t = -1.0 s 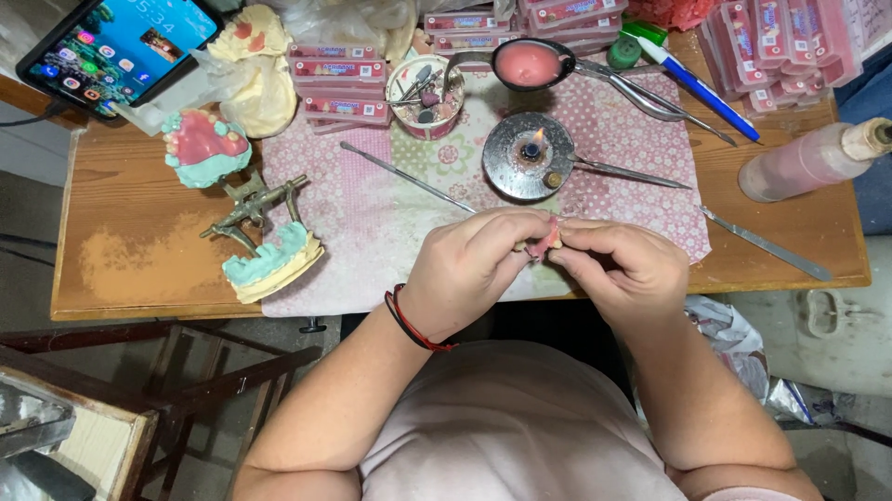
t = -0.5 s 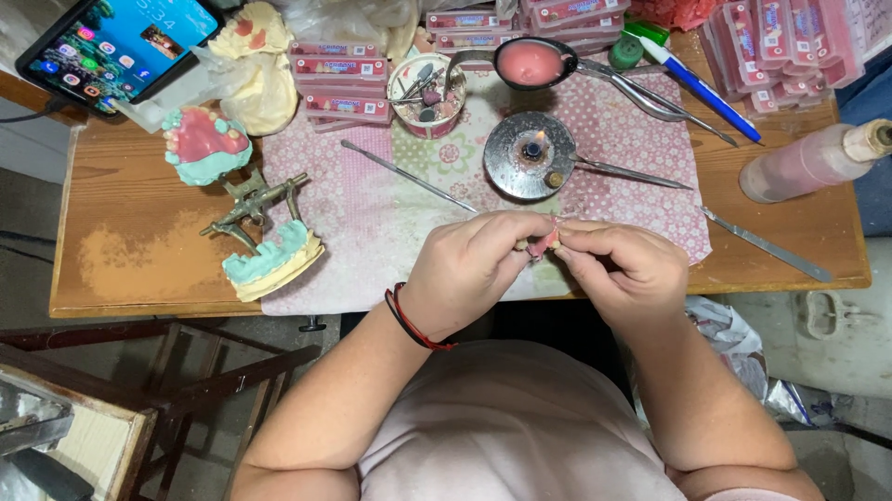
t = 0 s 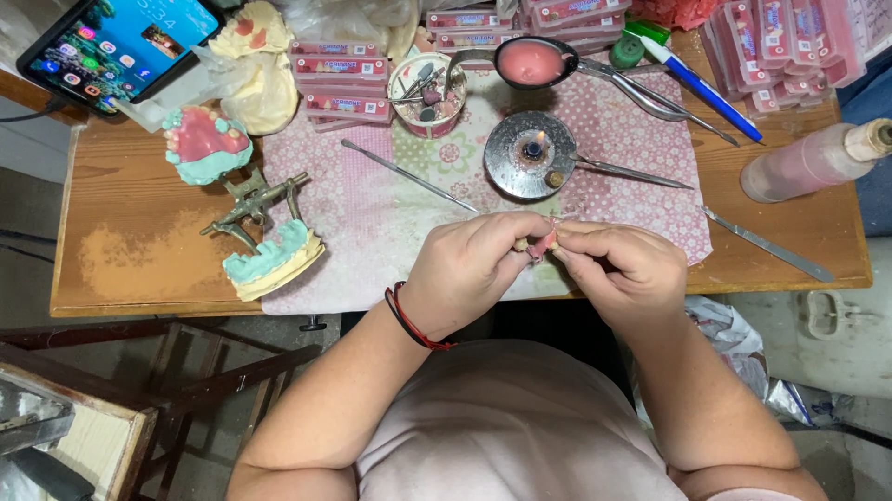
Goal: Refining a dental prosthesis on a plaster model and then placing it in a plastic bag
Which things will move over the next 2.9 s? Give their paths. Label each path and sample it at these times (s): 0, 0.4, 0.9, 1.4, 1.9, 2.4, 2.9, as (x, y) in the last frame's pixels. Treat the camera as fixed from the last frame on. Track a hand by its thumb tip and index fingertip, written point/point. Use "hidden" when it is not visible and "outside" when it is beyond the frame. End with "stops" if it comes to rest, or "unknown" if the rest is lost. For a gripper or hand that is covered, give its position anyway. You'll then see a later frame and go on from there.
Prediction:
left hand: (535, 244)/(551, 227) (535, 245)/(549, 230) (540, 252)/(527, 226) (542, 260)/(528, 236) (537, 255)/(538, 221) (532, 251)/(533, 228) (537, 254)/(540, 236)
right hand: (558, 243)/(556, 239) (555, 242)/(556, 239) (565, 246)/(569, 225) (549, 253)/(568, 226) (547, 258)/(559, 225) (542, 257)/(553, 215) (556, 248)/(556, 231)

